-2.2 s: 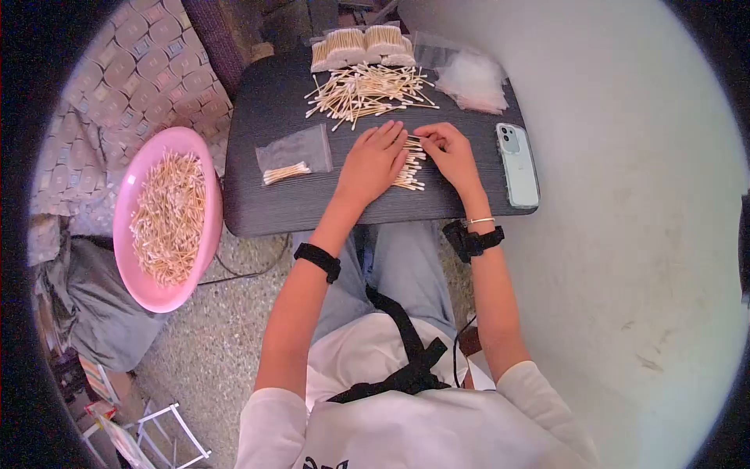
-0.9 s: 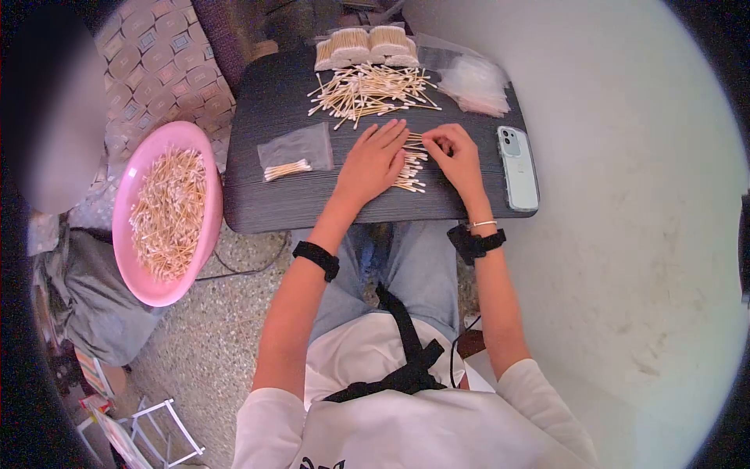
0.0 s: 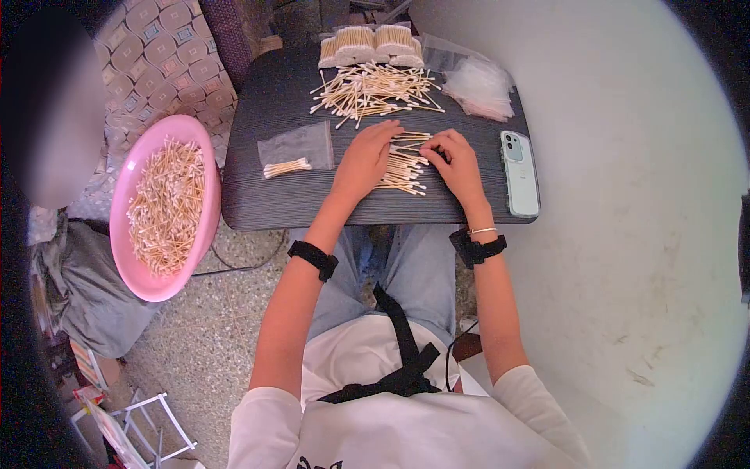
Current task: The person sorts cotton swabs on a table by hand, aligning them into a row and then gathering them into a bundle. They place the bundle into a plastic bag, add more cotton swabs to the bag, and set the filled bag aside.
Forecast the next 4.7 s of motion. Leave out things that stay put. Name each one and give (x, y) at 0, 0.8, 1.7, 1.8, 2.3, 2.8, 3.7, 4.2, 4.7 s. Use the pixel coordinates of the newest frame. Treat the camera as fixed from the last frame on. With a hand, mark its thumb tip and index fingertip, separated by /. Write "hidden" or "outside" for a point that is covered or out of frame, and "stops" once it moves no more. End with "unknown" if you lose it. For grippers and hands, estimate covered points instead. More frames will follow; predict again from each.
left hand: (386, 141)/(399, 127) (388, 141)/(401, 129) (397, 154)/(397, 150) (399, 153)/(397, 149) (400, 150)/(396, 145) (398, 147)/(400, 124) (411, 158)/(419, 139) (405, 148)/(400, 125) (405, 148)/(401, 126)
right hand: (423, 150)/(428, 146) (441, 136)/(439, 133) (416, 163)/(422, 154) (415, 163)/(421, 155) (415, 163)/(422, 155) (441, 135)/(443, 133) (438, 139)/(439, 138) (436, 151)/(439, 146) (440, 147)/(440, 139)

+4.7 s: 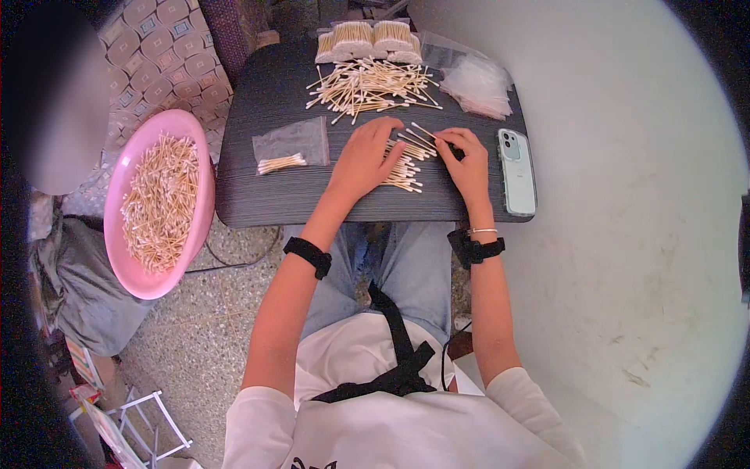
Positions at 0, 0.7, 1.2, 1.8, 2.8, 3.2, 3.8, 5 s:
left hand: (402, 145)/(398, 122) (383, 125)/(389, 119) (384, 161)/(390, 135) (379, 196)/(385, 158) (368, 209)/(382, 191) (375, 196)/(384, 184) (378, 187)/(379, 179) (377, 197)/(377, 182)
right hand: (438, 144)/(438, 136) (406, 169)/(404, 143) (382, 201)/(392, 160) (380, 206)/(395, 164) (392, 212)/(388, 193) (395, 197)/(393, 185) (391, 189)/(396, 184) (408, 189)/(412, 183)

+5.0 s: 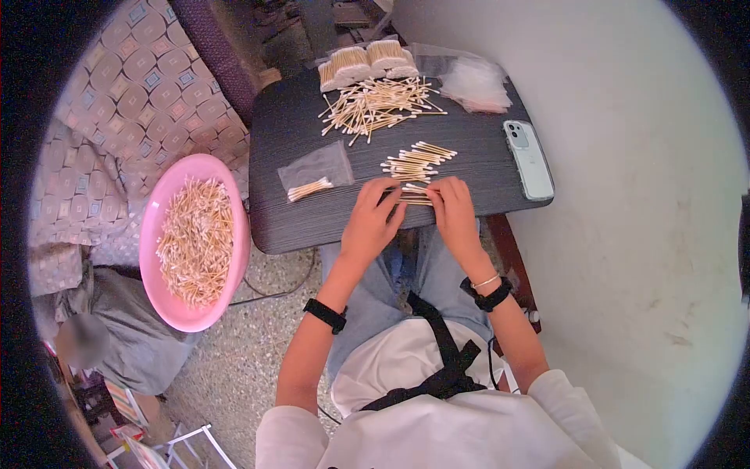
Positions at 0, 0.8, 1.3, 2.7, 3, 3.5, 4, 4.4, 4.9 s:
left hand: (403, 206)/(401, 192) (399, 221)/(407, 204) (402, 239)/(406, 207) (391, 220)/(394, 208) (394, 227)/(402, 212) (409, 244)/(404, 206) (420, 210)/(405, 171) stops
right hand: (430, 194)/(433, 188) (423, 223)/(419, 210) (427, 226)/(419, 204) (432, 213)/(433, 200) (426, 221)/(426, 209) (426, 231)/(425, 208) (433, 182)/(436, 169) (431, 185)/(432, 178) (423, 184)/(424, 179)

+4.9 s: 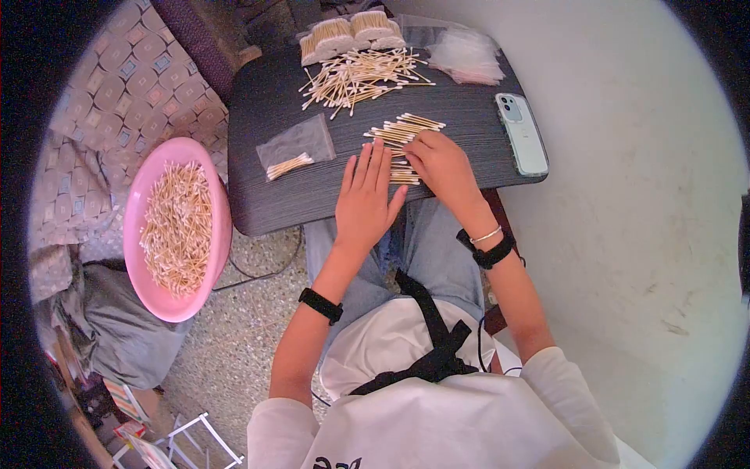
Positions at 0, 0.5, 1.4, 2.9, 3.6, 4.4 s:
right hand: (409, 157)/(410, 152) (407, 155)/(412, 151) (407, 156)/(412, 152) (410, 164)/(414, 161) (428, 154)/(430, 150) (416, 156)/(416, 149)

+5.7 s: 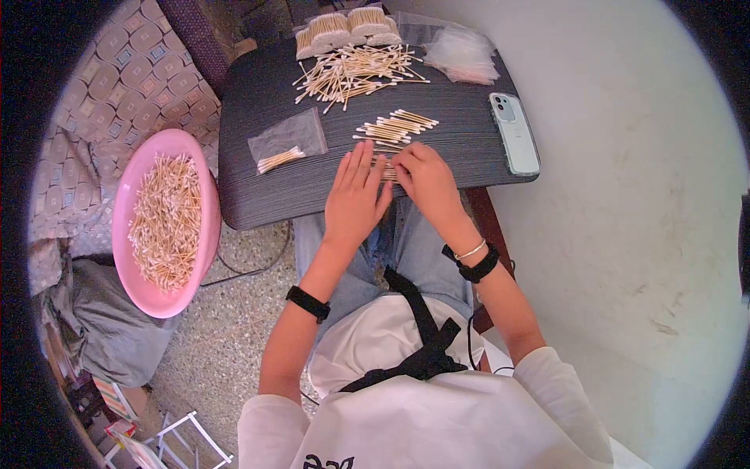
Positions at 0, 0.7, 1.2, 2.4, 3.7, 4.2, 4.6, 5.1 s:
left hand: (387, 183)/(382, 154) (387, 167)/(372, 124) (368, 171)/(366, 133) (378, 184)/(374, 150) (367, 183)/(375, 166) (367, 192)/(376, 171) (379, 183)/(377, 151) (380, 129)/(376, 107)
right hand: (399, 169)/(398, 161) (397, 170)/(408, 134) (403, 176)/(415, 138) (401, 179)/(397, 152) (409, 187)/(399, 160) (409, 185)/(399, 159) (405, 186)/(403, 151) (377, 158)/(394, 125)

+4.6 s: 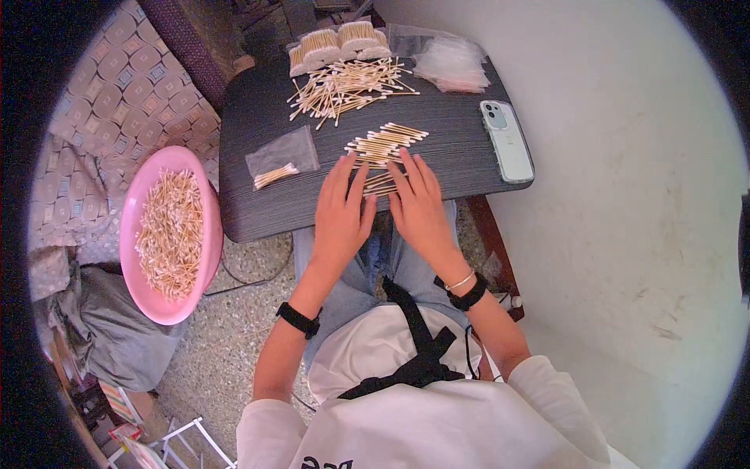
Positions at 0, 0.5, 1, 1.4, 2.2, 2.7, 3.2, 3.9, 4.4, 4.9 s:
left hand: (369, 196)/(366, 165) (370, 143)/(366, 122) (359, 143)/(359, 122) (377, 153)/(373, 124) (378, 172)/(359, 142) (378, 183)/(372, 150) (371, 184)/(350, 146) (367, 192)/(366, 163) stops
right hand: (395, 198)/(392, 164) (368, 171)/(383, 139) (377, 148)/(384, 122) (383, 154)/(382, 126) (386, 161)/(390, 128) (390, 183)/(392, 150) (387, 170)/(393, 132) (376, 194)/(380, 157) (381, 191)/(381, 156) (382, 192)/(378, 159)

